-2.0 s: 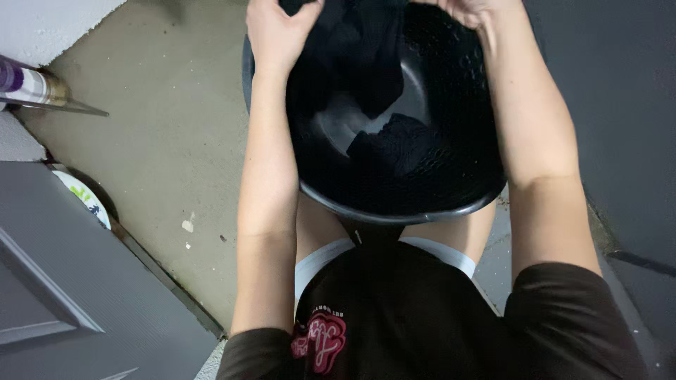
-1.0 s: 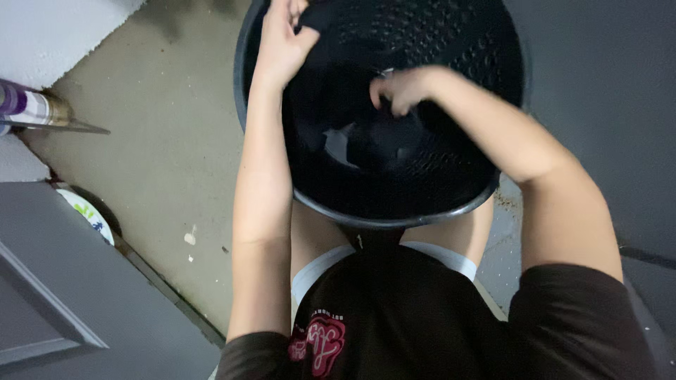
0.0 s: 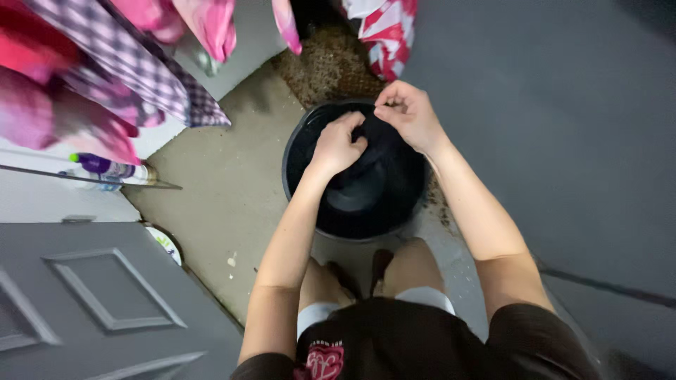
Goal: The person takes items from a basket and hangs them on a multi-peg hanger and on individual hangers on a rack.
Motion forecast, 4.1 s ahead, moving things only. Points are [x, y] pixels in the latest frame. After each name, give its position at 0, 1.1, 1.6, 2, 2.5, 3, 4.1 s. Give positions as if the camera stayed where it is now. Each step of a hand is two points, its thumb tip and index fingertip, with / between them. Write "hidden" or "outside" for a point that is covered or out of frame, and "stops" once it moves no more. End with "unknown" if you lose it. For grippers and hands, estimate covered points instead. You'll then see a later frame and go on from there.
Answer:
black garment: [374, 142] [527, 349] outside outside hidden hidden outside
black garment: [340, 174] [460, 283] [552, 354] outside hidden hidden hidden
left hand: [362, 142]/[358, 129] [494, 282]/[507, 271] outside unknown
right hand: [375, 110]/[380, 101] [512, 296]/[525, 290] outside unknown

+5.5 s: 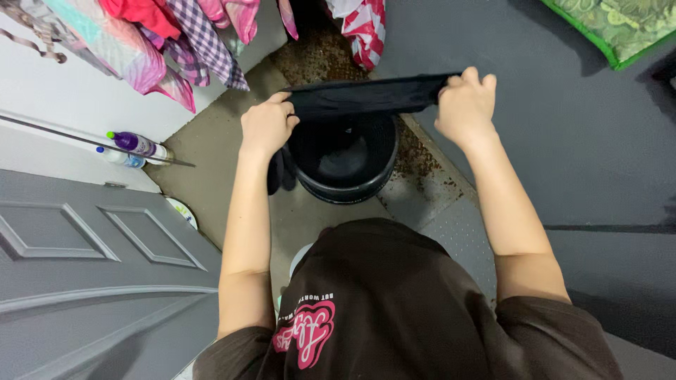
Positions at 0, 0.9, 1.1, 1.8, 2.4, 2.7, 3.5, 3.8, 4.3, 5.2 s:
black garment: [364, 97] [374, 158] [362, 141] [373, 132] [355, 129] [363, 167] [346, 121] [360, 126] [357, 135] [306, 84]
black garment: [280, 171] [328, 184] [314, 194] [320, 164] [300, 157] [310, 185] [293, 142] [299, 174] [308, 173] hidden
left hand: [295, 119]/[290, 110] [357, 125]/[357, 128] [308, 109]/[309, 112] [353, 106]/[358, 89] [330, 112]/[333, 111] [324, 152]/[315, 154] [275, 101]/[282, 102] [302, 132]/[297, 115] [297, 122]/[296, 113] outside
right hand: [439, 123]/[443, 109] [365, 124]/[370, 120] [398, 123]/[412, 122] [374, 89]/[366, 88] [386, 124]/[388, 121] [391, 144]/[406, 152] [412, 123]/[415, 124] [413, 96]/[410, 93] [418, 108]/[429, 113] outside

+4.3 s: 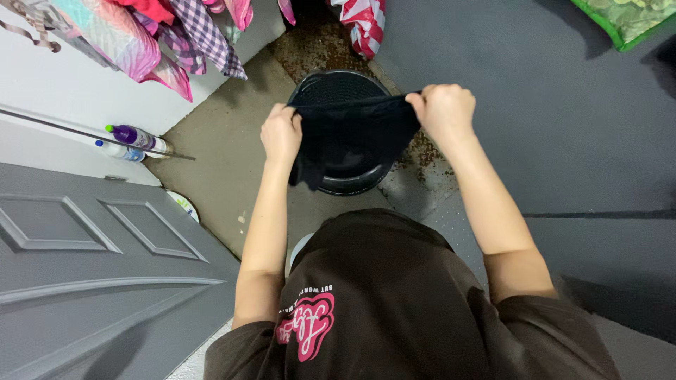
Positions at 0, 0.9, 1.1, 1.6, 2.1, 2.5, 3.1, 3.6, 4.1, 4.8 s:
black garment: [354, 129] [297, 80] [307, 32] [324, 57] [319, 43] [314, 51] [322, 4] [343, 87] [352, 121] [348, 101]
black garment: [306, 169] hidden hidden hidden hidden hidden hidden hidden hidden [297, 130]
black plastic hanger: hidden hidden hidden outside outside outside hidden [514, 40] [427, 89] [340, 66]
left hand: [294, 118]/[292, 109] outside outside outside outside outside outside [324, 51]/[346, 26] [360, 82]/[375, 69] [291, 65]/[291, 59]
right hand: [415, 98]/[426, 103] outside unknown

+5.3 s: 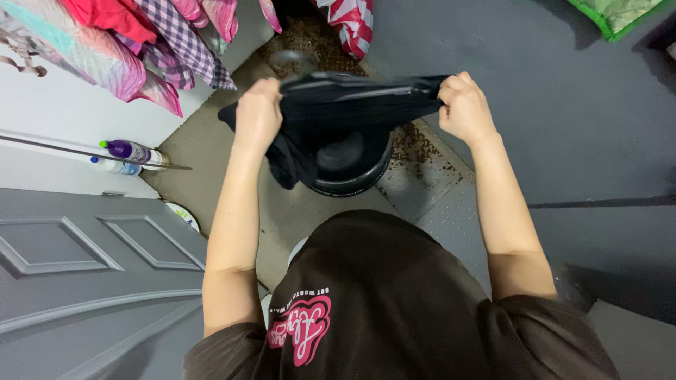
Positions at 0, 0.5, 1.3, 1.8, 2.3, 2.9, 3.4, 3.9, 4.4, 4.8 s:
black garment: [349, 106] [343, 125] [347, 120] [348, 95] [286, 9] hidden hidden hidden hidden hidden
black garment: [287, 164] [301, 153] [291, 147] [260, 160] [278, 133] [89, 27] [181, 97] [299, 108] [334, 95] [349, 77]
black plastic hanger: [333, 87] [339, 93] [356, 89] [421, 47] outside hidden hidden hidden hidden hidden
left hand: [277, 95]/[279, 91] [301, 100]/[301, 92] [279, 94]/[273, 67] [243, 101]/[244, 102] [256, 50]/[259, 52] outside outside outside/[291, 5] [356, 39]/[343, 22] [337, 32]/[335, 22]
right hand: [447, 106]/[444, 102] [421, 110]/[427, 98] [422, 104]/[425, 93] [470, 88]/[478, 78] [349, 71]/[338, 7] unknown

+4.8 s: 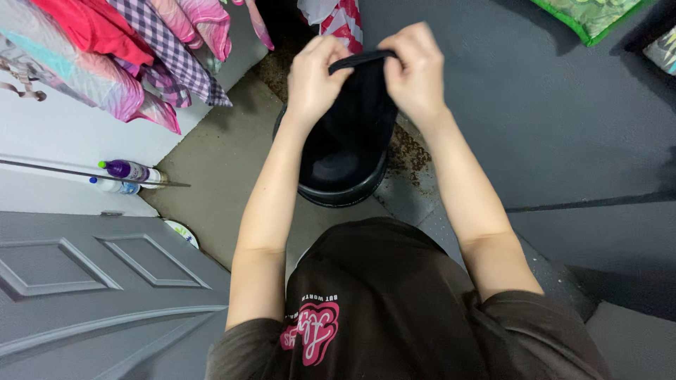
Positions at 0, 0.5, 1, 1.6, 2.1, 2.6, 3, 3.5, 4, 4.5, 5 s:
black garment: [354, 106] [355, 117] [358, 134] [354, 121] [366, 45] outside [325, 3] [352, 147] [309, 140] [324, 142] [324, 132]
black plastic hanger: hidden hidden hidden hidden hidden outside outside [428, 103] [404, 129] [367, 106] [341, 103]
left hand: [342, 67]/[340, 60] [287, 100]/[287, 84] [289, 120]/[301, 114] [282, 107]/[294, 98] [250, 1]/outside outside outside [318, 115]/[330, 102] [298, 122]/[307, 108] [328, 107]/[323, 105] [301, 111]/[296, 109]
right hand: [396, 56]/[387, 46] [433, 103]/[427, 97] [433, 97]/[420, 89] [434, 72]/[418, 70] outside outside outside [423, 113]/[417, 115] [428, 138]/[431, 136] [388, 113]/[386, 107] [381, 140]/[387, 143]

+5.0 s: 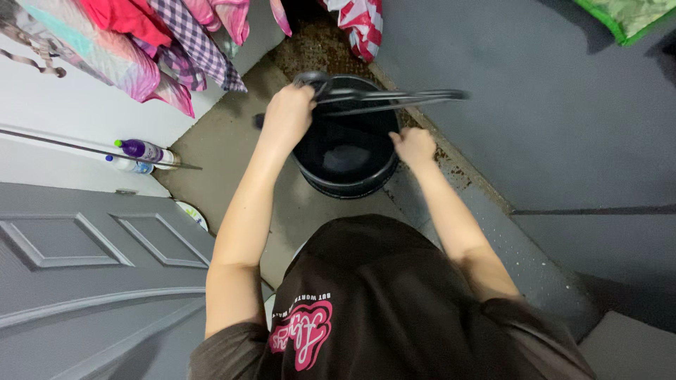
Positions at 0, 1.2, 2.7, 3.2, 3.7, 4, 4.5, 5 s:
black garment: [336, 127] [342, 117] [349, 122] [348, 120] [348, 127] [352, 128] [362, 123] [345, 131]
left hand: [312, 106]/[307, 103] [275, 121]/[273, 108] [275, 100]/[274, 103] [268, 98]/[269, 99] [254, 103]/[253, 107] [269, 109]/[264, 112] [290, 111]/[284, 107] [278, 82]/[274, 71]
right hand: [395, 136]/[400, 139] [438, 103]/[433, 99] [444, 104]/[438, 101] [443, 108]/[435, 104] [442, 109]/[437, 104] [443, 107]/[435, 102] [442, 101]/[436, 91] [374, 119]/[360, 110]

